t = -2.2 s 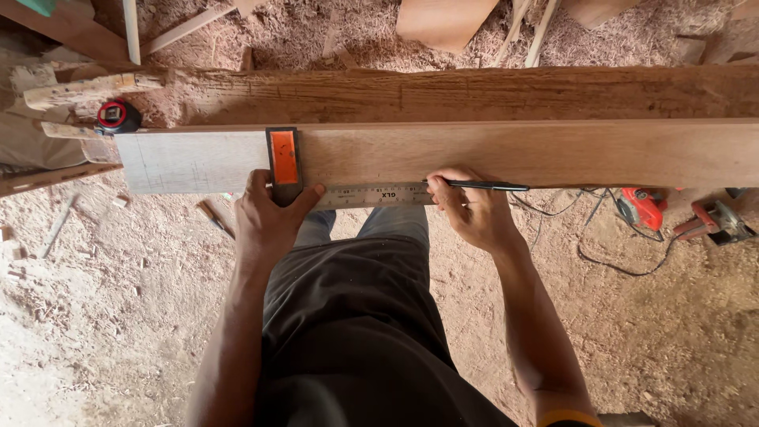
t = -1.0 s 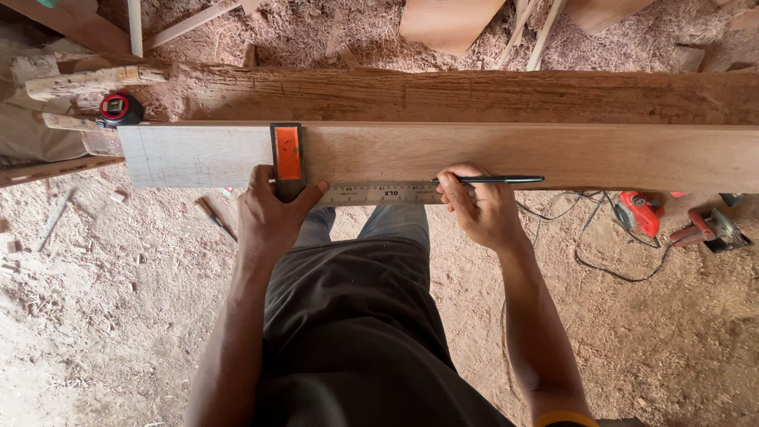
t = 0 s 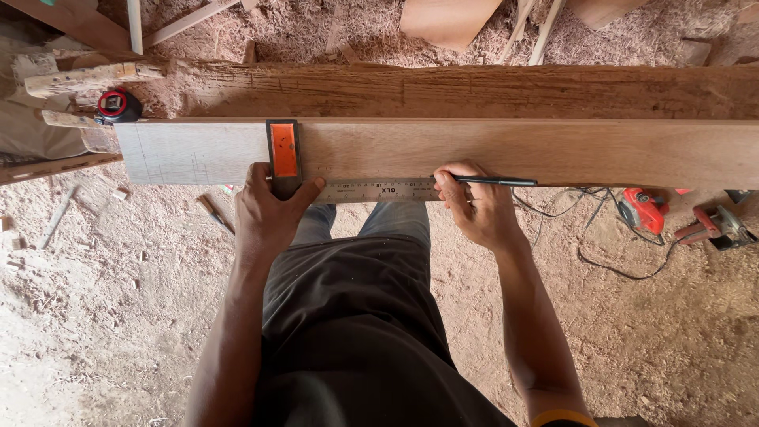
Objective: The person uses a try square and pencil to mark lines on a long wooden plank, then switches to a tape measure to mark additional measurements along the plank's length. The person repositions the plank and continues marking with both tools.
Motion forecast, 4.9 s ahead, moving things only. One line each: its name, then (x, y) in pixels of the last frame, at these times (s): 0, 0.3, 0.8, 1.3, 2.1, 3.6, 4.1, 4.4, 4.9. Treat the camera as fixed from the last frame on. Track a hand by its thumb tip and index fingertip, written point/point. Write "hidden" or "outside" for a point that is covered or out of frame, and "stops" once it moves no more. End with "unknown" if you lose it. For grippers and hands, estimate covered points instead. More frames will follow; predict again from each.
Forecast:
steel try square with orange handle: (337, 190) (340, 189) (340, 189) (341, 190) (341, 189) (344, 188) (337, 205) (376, 185) (389, 174)
black pencil: (487, 180) (498, 178) (498, 179) (497, 180) (496, 180) (520, 222) (358, 252) (403, 230) (415, 220)
left hand: (319, 181)/(287, 181) (321, 183)/(288, 181) (322, 182)/(288, 181) (323, 182)/(289, 181) (323, 181)/(290, 179) (320, 183)/(287, 177) (297, 232)/(300, 234) (351, 265)/(349, 259) (338, 231)/(379, 188)
right hand: (443, 175)/(440, 175) (453, 175)/(448, 176) (453, 174)/(449, 174) (452, 177)/(448, 174) (452, 176)/(448, 173) (507, 207)/(501, 198) (338, 253)/(344, 237) (375, 226)/(367, 228) (386, 211)/(381, 220)

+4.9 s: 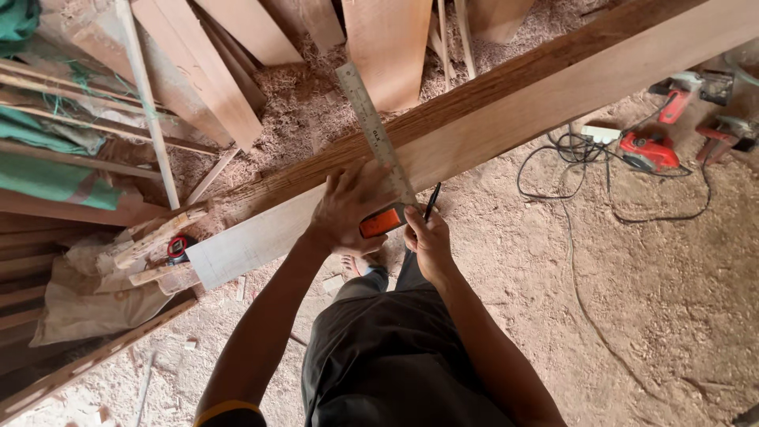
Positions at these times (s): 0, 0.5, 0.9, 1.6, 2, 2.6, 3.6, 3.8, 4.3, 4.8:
black pencil: (432, 203) (430, 197) (433, 191) (455, 204) (442, 186) (440, 182) (433, 182) (432, 181) (431, 181) (451, 195)
right hand: (407, 206)/(407, 216) (409, 204)/(404, 213) (421, 199)/(413, 205) (441, 194)/(436, 198) (423, 191)/(419, 191) (423, 192)/(419, 193) (420, 194)/(415, 199) (417, 192)/(413, 197) (417, 190)/(412, 197) (434, 183)/(427, 182)

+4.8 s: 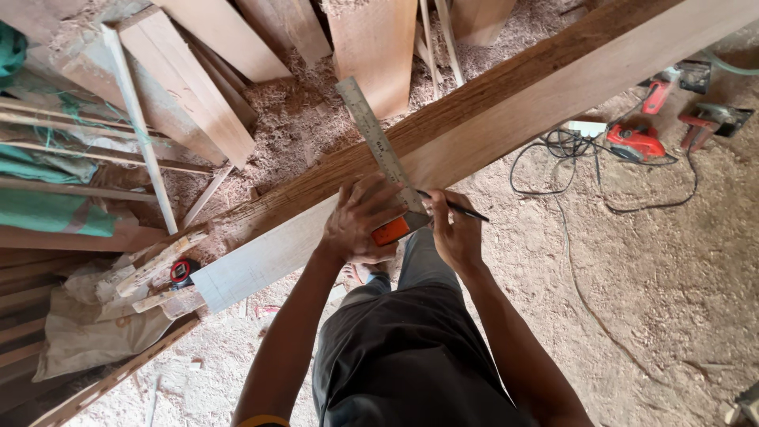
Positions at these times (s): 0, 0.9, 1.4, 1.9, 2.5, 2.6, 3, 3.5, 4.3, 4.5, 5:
steel try square with orange handle: (400, 184) (338, 214) (320, 221) stops
black pencil: (454, 206) (377, 232) (355, 239) (353, 240) (376, 240) (366, 245) (362, 237) (357, 237) (372, 244) (365, 232) (355, 235)
left hand: (394, 257)/(404, 213) (346, 280)/(332, 227) (320, 292)/(323, 248) (319, 291)/(321, 248) (322, 294)/(323, 250) (321, 292)/(323, 250) (325, 290)/(329, 249) (332, 291)/(335, 248) (331, 292)/(335, 248) (331, 292)/(334, 250) (327, 290)/(328, 255)
right hand: (437, 196)/(430, 195) (362, 241)/(362, 247) (338, 249)/(338, 256) (333, 250)/(333, 251) (359, 238)/(350, 238) (350, 241)/(345, 237) (349, 247)/(349, 251) (336, 245)/(336, 249) (356, 248)/(362, 252) (354, 245)/(354, 256) (335, 249)/(332, 252)

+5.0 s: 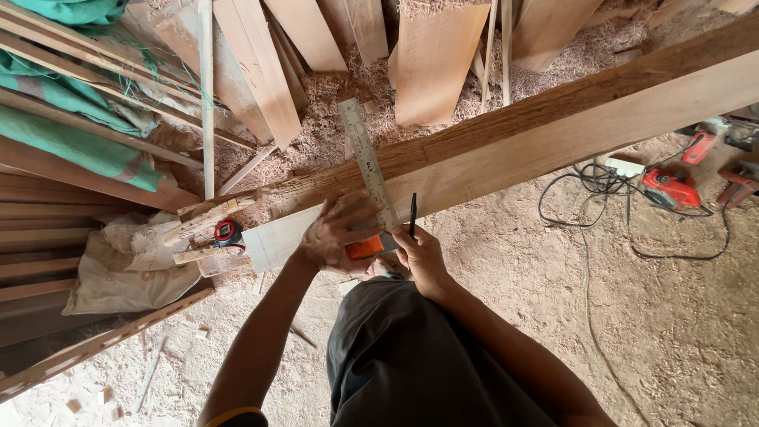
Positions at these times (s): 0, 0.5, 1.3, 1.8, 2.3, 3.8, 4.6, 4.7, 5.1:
steel try square with orange handle: (379, 199) (382, 199) (389, 197) (204, 223) (178, 234) (188, 235) stops
black pencil: (413, 216) (414, 216) (432, 213) (485, 212) (483, 218) (510, 203) (411, 201) (411, 194) (405, 185)
red and black tape measure: (226, 232) (226, 232) (226, 232) (223, 230) (219, 227) (248, 300) (245, 276) (245, 271) (244, 259)
left hand: (375, 265)/(385, 230) (379, 266)/(390, 229) (380, 257)/(380, 220) (225, 245)/(207, 239) (229, 215)/(187, 214) (264, 289)/(257, 286) (251, 257)/(250, 257) (250, 248)/(249, 250) (250, 232)/(248, 230)
right hand: (392, 225)/(387, 229) (405, 222)/(399, 228) (413, 203)/(409, 199) (467, 202)/(461, 195) (463, 209)/(457, 202) (474, 211)/(469, 213) (386, 210)/(387, 210) (384, 205)/(386, 205) (382, 196)/(384, 198)

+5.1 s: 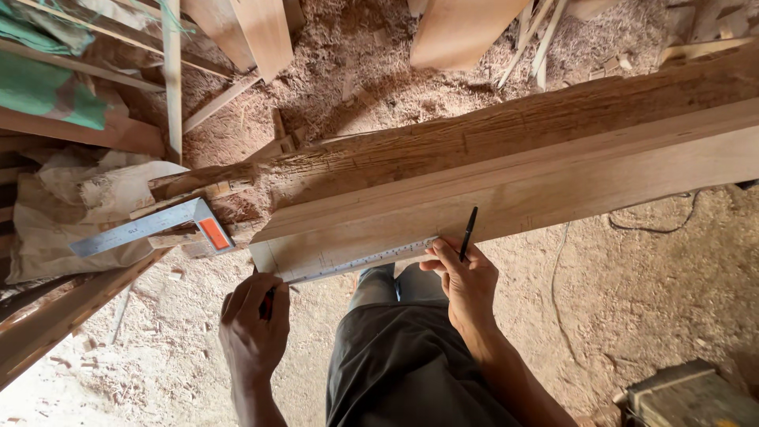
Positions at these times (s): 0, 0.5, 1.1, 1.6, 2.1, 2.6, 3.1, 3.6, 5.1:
black pencil: (468, 234) (472, 232) (472, 232) (469, 234) (468, 240) (569, 267) (653, 248) (607, 260) (646, 349)
red and black tape measure: (267, 301) (265, 296) (269, 292) (271, 291) (273, 289) (279, 293) (294, 299) (318, 306) (403, 365)
left hand: (281, 286)/(277, 282) (280, 282)/(275, 276) (287, 280)/(276, 278) (300, 275)/(281, 279) (310, 274)/(280, 279) (307, 279)/(282, 284) (327, 284)/(295, 285) (349, 289)/(317, 288) (382, 305)/(376, 298)
right hand: (440, 245)/(438, 240) (441, 242)/(439, 240) (440, 245)/(445, 240) (441, 246)/(446, 242) (441, 251)/(446, 249) (559, 267)/(534, 274) (631, 230)/(625, 216) (595, 238)/(583, 224) (581, 352)/(607, 316)

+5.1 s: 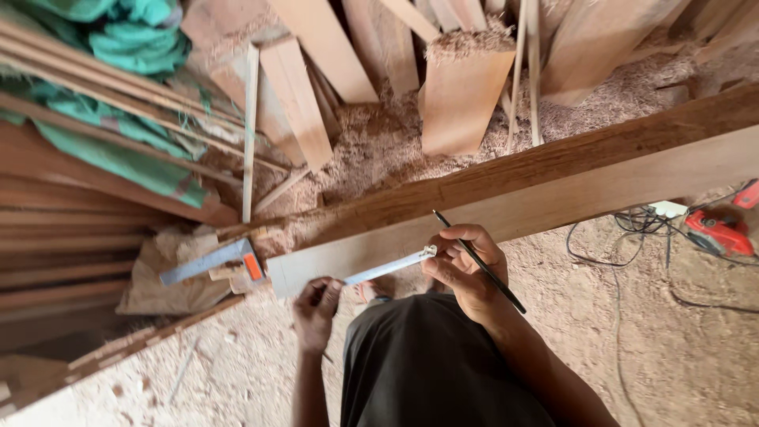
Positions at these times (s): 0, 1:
red and black tape measure: (321, 292) (386, 323)
left hand: (338, 283)/(338, 283) (382, 300)/(393, 312)
right hand: (433, 268)/(444, 237) (433, 248)/(451, 225)

